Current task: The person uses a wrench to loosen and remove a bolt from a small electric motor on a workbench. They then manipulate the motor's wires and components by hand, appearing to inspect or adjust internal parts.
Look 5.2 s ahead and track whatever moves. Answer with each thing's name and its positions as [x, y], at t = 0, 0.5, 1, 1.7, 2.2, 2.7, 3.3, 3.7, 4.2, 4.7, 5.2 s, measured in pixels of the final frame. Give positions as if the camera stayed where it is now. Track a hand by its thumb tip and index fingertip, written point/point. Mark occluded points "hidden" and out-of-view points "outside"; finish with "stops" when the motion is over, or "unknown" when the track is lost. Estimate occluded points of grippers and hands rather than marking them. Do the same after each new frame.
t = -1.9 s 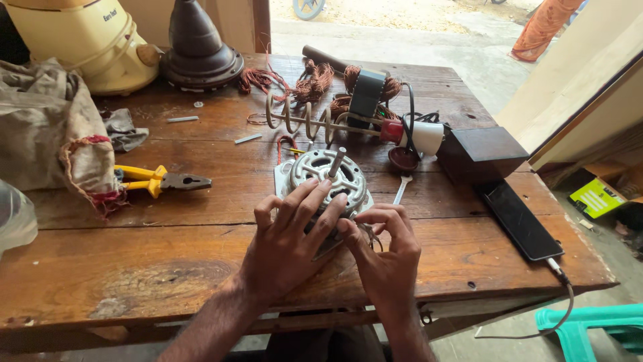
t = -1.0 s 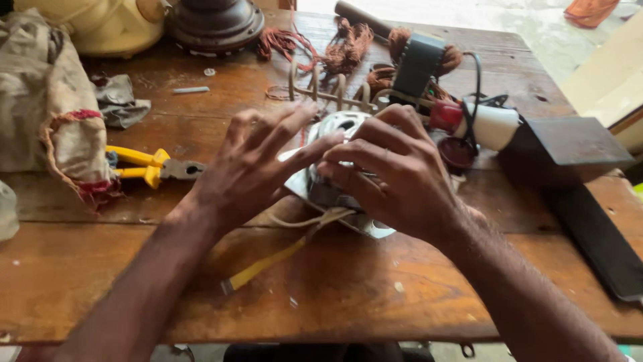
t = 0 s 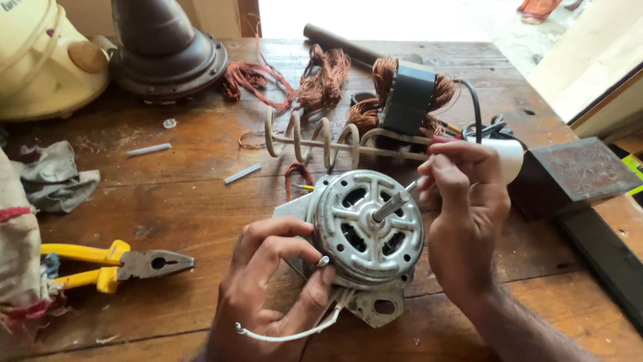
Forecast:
long steel motor bolt: [323, 262] [323, 263] [291, 225] [315, 234] [317, 233] [312, 241] [311, 246] [312, 241] [308, 248] [306, 247] [300, 238]
long steel motor bolt: [414, 186] hidden hidden hidden hidden [430, 210] [427, 206] stops
left hand: [324, 273]/[311, 255] [320, 284]/[307, 262] [297, 249]/[286, 225] [310, 254]/[308, 236] [313, 252]/[315, 225] [308, 258]/[303, 240] [317, 264]/[304, 240] [310, 259]/[301, 236] [307, 263]/[294, 249] [303, 264]/[291, 250] [308, 253]/[307, 229]
right hand: [437, 165]/[434, 154] [418, 178]/[403, 193] [414, 186]/[418, 204] [428, 202]/[434, 202] [430, 196]/[436, 199] [448, 195]/[434, 191] [444, 191]/[427, 197] [434, 195]/[424, 203] [433, 204]/[431, 199] [430, 203]/[430, 191] [429, 206]/[428, 193]

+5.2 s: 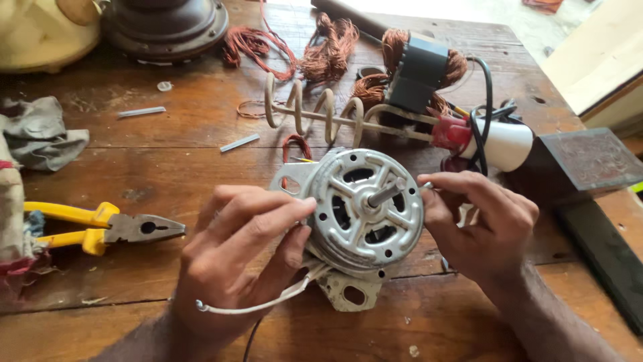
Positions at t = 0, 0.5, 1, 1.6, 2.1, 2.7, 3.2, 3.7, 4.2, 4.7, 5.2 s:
silver electric motor with wires: [362, 215] [360, 215] [350, 211] [357, 216] [358, 215] [355, 215] [357, 214] [355, 216] [354, 215] [344, 213] [336, 198]
long steel motor bolt: [295, 213] [289, 203] [283, 192] [296, 194] [296, 195] [293, 202] [293, 202] hidden hidden hidden hidden
long steel motor bolt: [426, 187] [419, 188] [414, 200] [427, 215] [425, 214] [423, 214] [426, 212] [425, 213] hidden hidden hidden
left hand: [303, 228]/[303, 203] [305, 233]/[296, 213] [287, 205]/[282, 187] [294, 214]/[294, 188] [298, 212]/[294, 193] [128, 202]/[145, 165] [286, 219]/[266, 170] [292, 207]/[298, 180] [293, 199]/[296, 186] [282, 192]/[281, 183] [276, 166]/[280, 154]
right hand: [429, 189]/[429, 176] [425, 190]/[423, 181] [429, 196]/[432, 196] [438, 209]/[440, 199] [432, 202]/[436, 205] [436, 196]/[438, 200] [443, 181]/[443, 191] [445, 177]/[446, 191] [417, 201]/[420, 201] [405, 203]/[418, 214] [391, 194]/[400, 200]

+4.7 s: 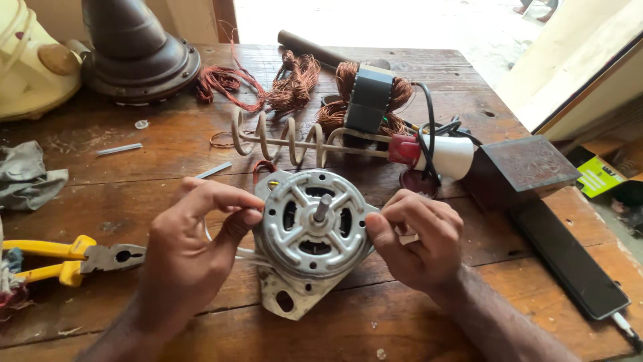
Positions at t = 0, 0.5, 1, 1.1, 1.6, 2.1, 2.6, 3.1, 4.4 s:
silver electric motor with wires: [313, 229] [305, 216] [305, 245] [309, 245] [310, 238] [313, 243] [305, 244] [316, 244] [306, 224]
long steel motor bolt: hidden hidden hidden hidden hidden hidden hidden [371, 259] [350, 248]
left hand: [254, 214]/[252, 206] [246, 190]/[250, 179] [248, 209]/[251, 201] [251, 211]/[255, 199] [254, 202]/[256, 199] [261, 210]/[260, 202] [250, 203]/[248, 201] [254, 202]/[249, 195] [331, 277]/[348, 264]
right hand: [370, 215]/[383, 225] [355, 208]/[364, 213] [355, 246]/[371, 248] [358, 239]/[373, 241] [365, 219]/[381, 234] [364, 232]/[382, 242] [355, 241]/[377, 245] [404, 229]/[401, 221] [416, 166]/[426, 167]

